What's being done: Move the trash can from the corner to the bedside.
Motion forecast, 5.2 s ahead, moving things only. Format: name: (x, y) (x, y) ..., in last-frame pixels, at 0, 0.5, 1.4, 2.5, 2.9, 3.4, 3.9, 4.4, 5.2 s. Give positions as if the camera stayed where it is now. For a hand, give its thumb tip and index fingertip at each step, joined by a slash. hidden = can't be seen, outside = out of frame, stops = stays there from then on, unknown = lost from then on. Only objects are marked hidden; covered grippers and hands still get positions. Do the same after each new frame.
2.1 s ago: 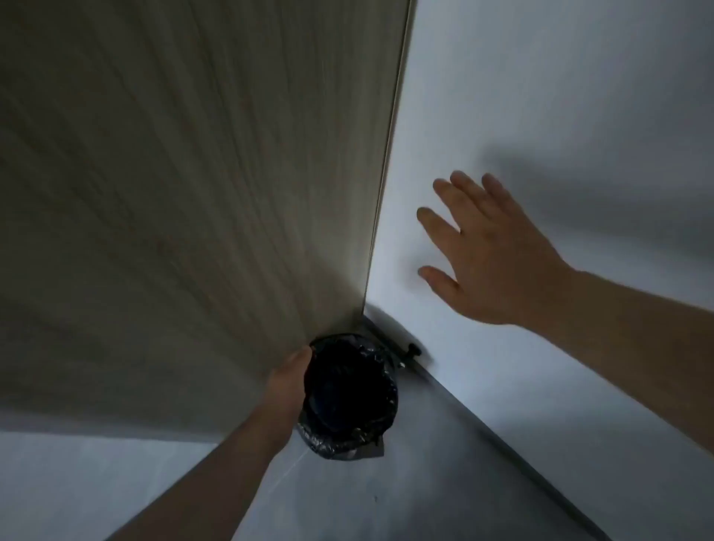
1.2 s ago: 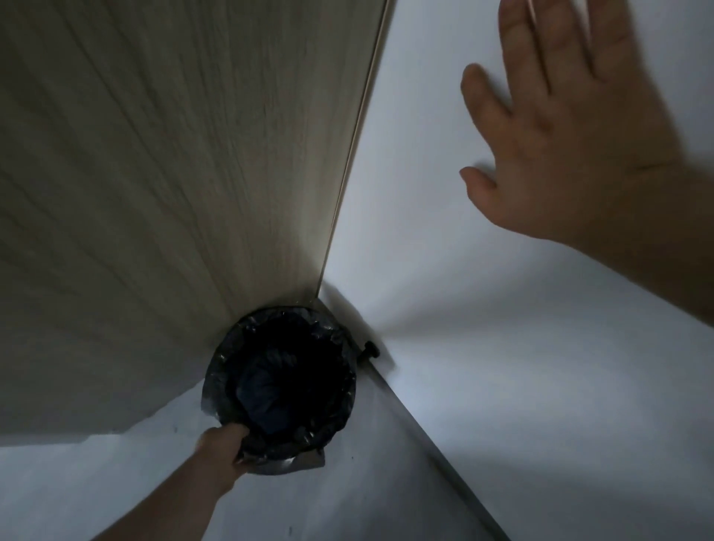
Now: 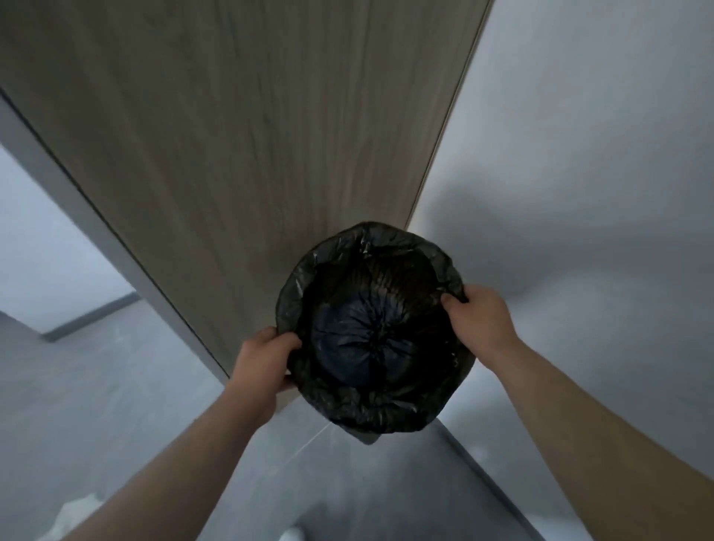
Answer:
trash can with black liner: (375, 328) outside hidden hidden hidden outside outside outside outside
left hand: (300, 342)/(305, 337) outside unknown
right hand: (447, 293)/(453, 315) (231, 368)/(276, 383) unknown

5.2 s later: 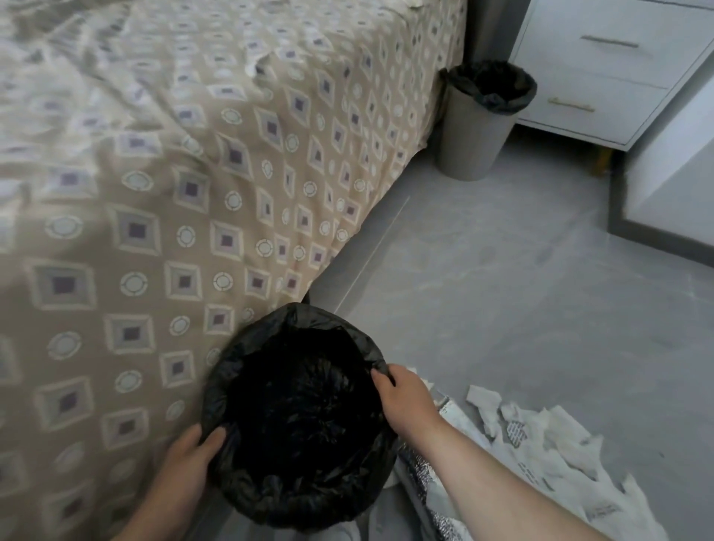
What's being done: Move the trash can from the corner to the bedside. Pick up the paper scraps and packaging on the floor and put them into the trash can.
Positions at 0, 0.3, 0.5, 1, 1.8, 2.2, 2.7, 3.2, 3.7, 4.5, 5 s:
trash can with black liner: (302, 415) (305, 413) (321, 419) stops
silver foil packaging: (435, 480) (435, 480) (435, 480) (435, 480) (435, 480) (464, 482) (501, 473) (517, 453) (609, 324) (275, 352) (321, 358)
bunch of white paper scraps: hidden hidden hidden (525, 513) (525, 513) (517, 507) (615, 531) (647, 540) outside (577, 450) (564, 452)
left hand: (224, 429)/(234, 425) (217, 415)/(221, 442) (211, 372)/(235, 404) (646, 523)/(634, 529) outside (465, 528)/(454, 516) (482, 484)/(470, 460) (499, 450)/(486, 423) (539, 332)/(548, 312) (245, 406)/(242, 406) (304, 367)/(290, 351)
right hand: (373, 366)/(373, 386) (397, 370)/(405, 360) (500, 398)/(500, 376) outside outside/(540, 489) outside/(546, 532) outside/(643, 528) outside outside (601, 477)/(598, 475) (592, 481)/(585, 476)

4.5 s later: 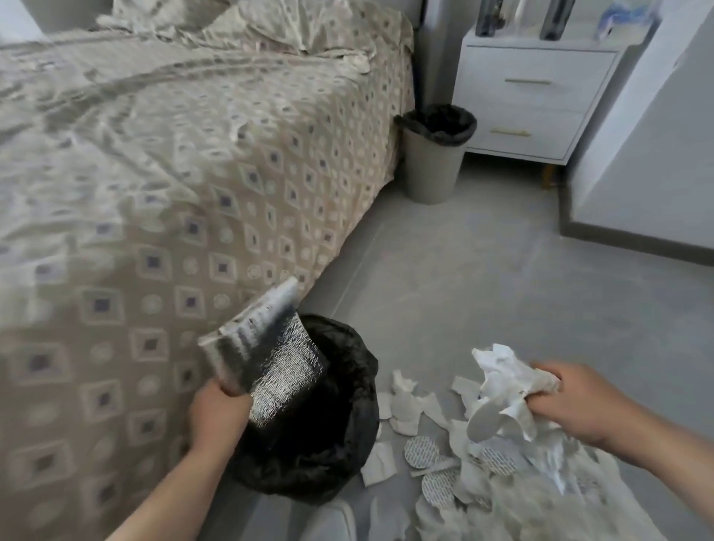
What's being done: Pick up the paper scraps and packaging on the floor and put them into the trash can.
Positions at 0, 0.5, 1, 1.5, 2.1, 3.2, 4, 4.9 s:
trash can with black liner: (303, 413) (303, 413) (303, 413) (303, 413) (303, 413) (346, 423) stops
silver foil packaging: (268, 355) (304, 349) (326, 369) (365, 403) stops
bunch of white paper scraps: (511, 396) (503, 401) (488, 403) (429, 384) (302, 361) (318, 420) (337, 397) (337, 397)
left hand: (245, 402)/(243, 401) (291, 359)/(279, 345) (307, 393)/(302, 388) (258, 385)/(258, 373) (256, 403)/(258, 374) (273, 406)/(271, 378) stops
right hand: (524, 409)/(517, 404) (518, 414)/(511, 409) (502, 421)/(496, 419) (431, 391)/(434, 394) (306, 345)/(306, 351) (300, 398)/(314, 363) (425, 453)/(430, 446) (345, 380)/(340, 379)

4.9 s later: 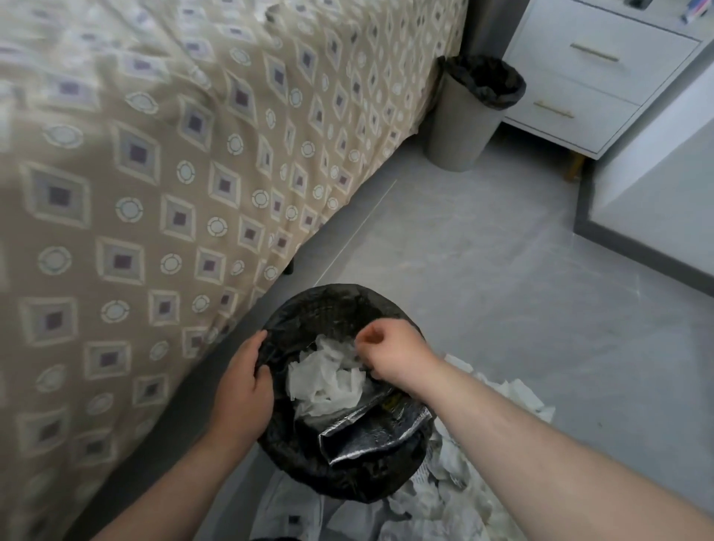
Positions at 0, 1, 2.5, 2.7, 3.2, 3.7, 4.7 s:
trash can with black liner: (346, 390) (337, 339) stops
bunch of white paper scraps: hidden hidden (568, 438) (588, 445) (531, 363) (359, 297) (283, 333)
bunch of white paper tissues: hidden hidden (648, 528) (651, 520) (624, 478) (506, 397) (333, 305)
left hand: (264, 361)/(265, 327) (540, 477)/(528, 442) (563, 432)/(556, 423) (592, 436)/(586, 427) (534, 356)/(501, 334) (327, 284)/(334, 282) (278, 333)/(270, 306)
right hand: (353, 345)/(347, 343) (650, 526)/(640, 504) (693, 536)/(673, 507) (705, 521)/(683, 494) (673, 476)/(648, 444) (547, 394)/(527, 374) (359, 295)/(352, 281)

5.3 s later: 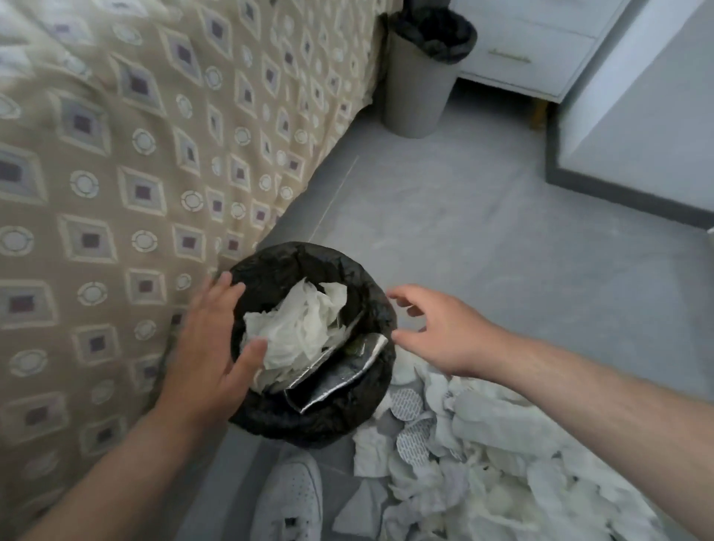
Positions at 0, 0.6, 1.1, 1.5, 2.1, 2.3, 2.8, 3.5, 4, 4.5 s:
bunch of white paper scraps: hidden hidden (510, 423) (515, 426) (542, 413) (544, 394) (293, 308) (263, 338) stops
bunch of white paper tissues: hidden hidden (590, 461) (549, 472) (596, 437) (579, 399) (502, 343) (381, 309) (300, 292) (302, 312)
left hand: (268, 331)/(249, 282) (525, 420)/(503, 386) (510, 442)/(492, 435) (506, 426)/(498, 416) (538, 397)/(531, 383) (538, 377)/(530, 360) (291, 309)/(275, 294) (249, 343)/(215, 305) (234, 352)/(215, 311) (236, 344)/(222, 302)
right hand: (388, 329)/(379, 288) (635, 460)/(622, 433) (627, 490)/(625, 469) (582, 504)/(572, 497) (663, 459)/(647, 448) (655, 428)/(642, 413) (543, 365)/(528, 344) (406, 322)/(391, 307) (307, 298)/(315, 270) (303, 333)/(304, 321)

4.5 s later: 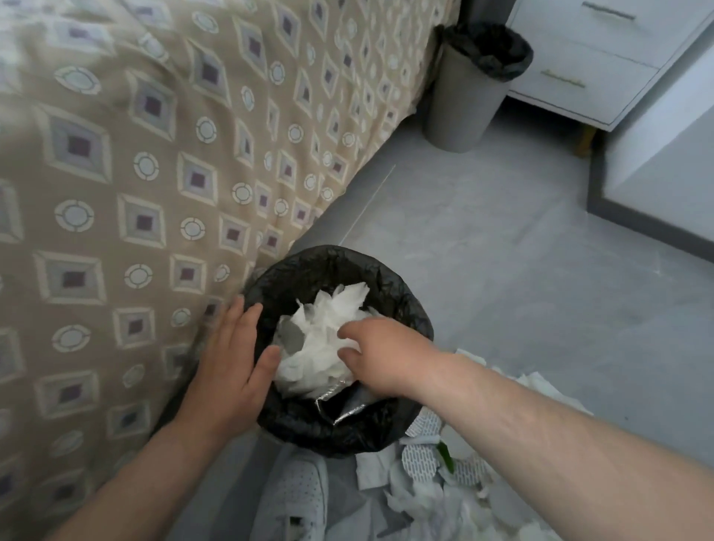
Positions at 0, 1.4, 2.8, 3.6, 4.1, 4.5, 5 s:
bunch of white paper tissues: (335, 318) (348, 325) (348, 325) hidden hidden hidden hidden
paper scraps with round printed piece: hidden (523, 491) (305, 300) (280, 331) stops
bunch of white and printed paper scraps: hidden (554, 473) (538, 410) (337, 301) (368, 314) stops
large bunch of white paper scraps: hidden hidden hidden hidden hidden outside (508, 526)
left hand: (275, 346)/(261, 299) (549, 509)/(539, 471) (311, 286)/(303, 298) (281, 368)/(253, 312) (394, 392)/(375, 312) (528, 536)/(505, 485) (470, 534)/(461, 493)
right hand: (340, 341)/(339, 329) (561, 497)/(572, 460) (559, 411)/(543, 412) (345, 302)/(332, 289) (489, 368)/(483, 320) outside/(624, 510) (532, 521)/(542, 462)

